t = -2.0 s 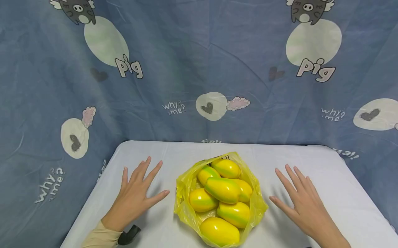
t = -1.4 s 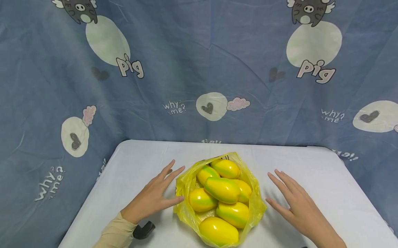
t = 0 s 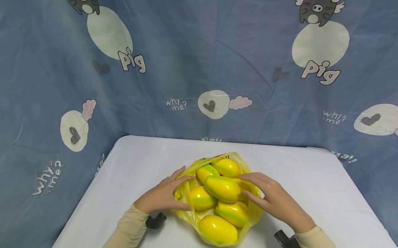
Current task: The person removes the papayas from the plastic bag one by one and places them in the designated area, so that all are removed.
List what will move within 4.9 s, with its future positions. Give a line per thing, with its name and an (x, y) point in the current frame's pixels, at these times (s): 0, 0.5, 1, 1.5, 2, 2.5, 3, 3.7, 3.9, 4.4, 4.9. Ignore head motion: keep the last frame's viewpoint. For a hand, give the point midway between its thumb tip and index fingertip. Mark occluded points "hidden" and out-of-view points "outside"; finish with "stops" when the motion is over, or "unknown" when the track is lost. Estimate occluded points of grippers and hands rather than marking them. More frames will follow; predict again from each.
yellow-green papaya: (222, 188) (222, 188) (220, 187) (220, 186) (226, 183) (236, 181) (249, 179) (262, 174) (264, 173) (270, 175) (271, 176)
right hand: (234, 185) (221, 181) (209, 186) (212, 187) (218, 183) (228, 181) (243, 175) (256, 168) (259, 167) (262, 171) (264, 172)

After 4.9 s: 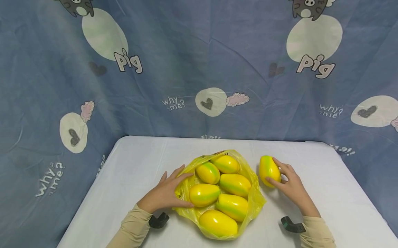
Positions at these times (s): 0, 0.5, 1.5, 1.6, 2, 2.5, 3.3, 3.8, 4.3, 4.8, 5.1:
yellow-green papaya: (270, 172) (267, 170) (265, 169) (265, 169) (263, 169) (263, 169) (262, 169) stops
right hand: (263, 167) (263, 167) (261, 169) (261, 169) (260, 170) (259, 170) (259, 171) (264, 168) (260, 165) (245, 166) (236, 168)

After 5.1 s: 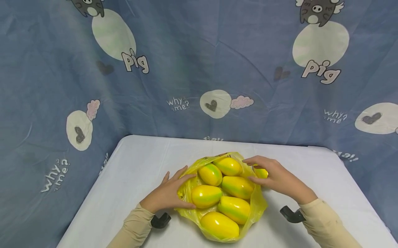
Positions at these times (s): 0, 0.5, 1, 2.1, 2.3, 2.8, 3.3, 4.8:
yellow-green papaya: (238, 187) (238, 187) (235, 186) (235, 187) (235, 187) (235, 187) (235, 186) (240, 170)
right hand: (239, 170) (224, 177) (221, 184) (226, 190) (225, 189) (226, 189) (225, 188) (233, 168)

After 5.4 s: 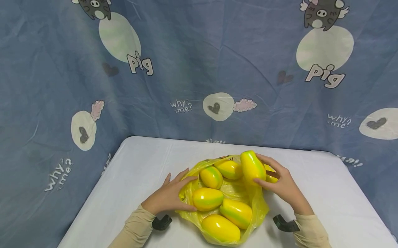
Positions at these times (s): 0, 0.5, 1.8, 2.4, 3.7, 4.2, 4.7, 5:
yellow-green papaya: (253, 168) (268, 169) (291, 170) (288, 174) stops
right hand: (249, 166) (263, 165) (286, 167) (282, 171) (282, 170) (284, 167) (278, 166) (272, 168)

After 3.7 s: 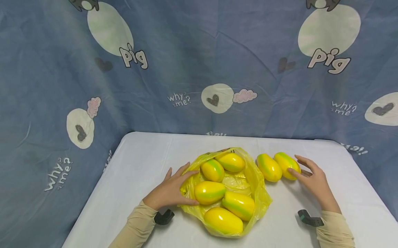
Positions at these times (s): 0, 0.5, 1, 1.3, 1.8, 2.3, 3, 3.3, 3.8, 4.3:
right hand: (284, 162) (286, 159) (280, 158) (274, 160) (265, 165) (250, 170) (222, 185) (222, 195) (225, 207) (227, 199)

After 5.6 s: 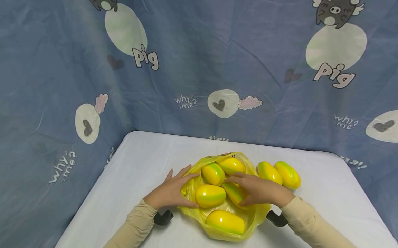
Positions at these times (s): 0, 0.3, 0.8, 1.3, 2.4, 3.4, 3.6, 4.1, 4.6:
yellow-green papaya: (238, 195) (238, 192) (241, 185) (244, 179) (267, 169) (291, 164) (298, 164) (309, 164) (313, 166)
right hand: (226, 192) (226, 189) (230, 181) (235, 175) (261, 166) (286, 161) (292, 161) (304, 162) (308, 162)

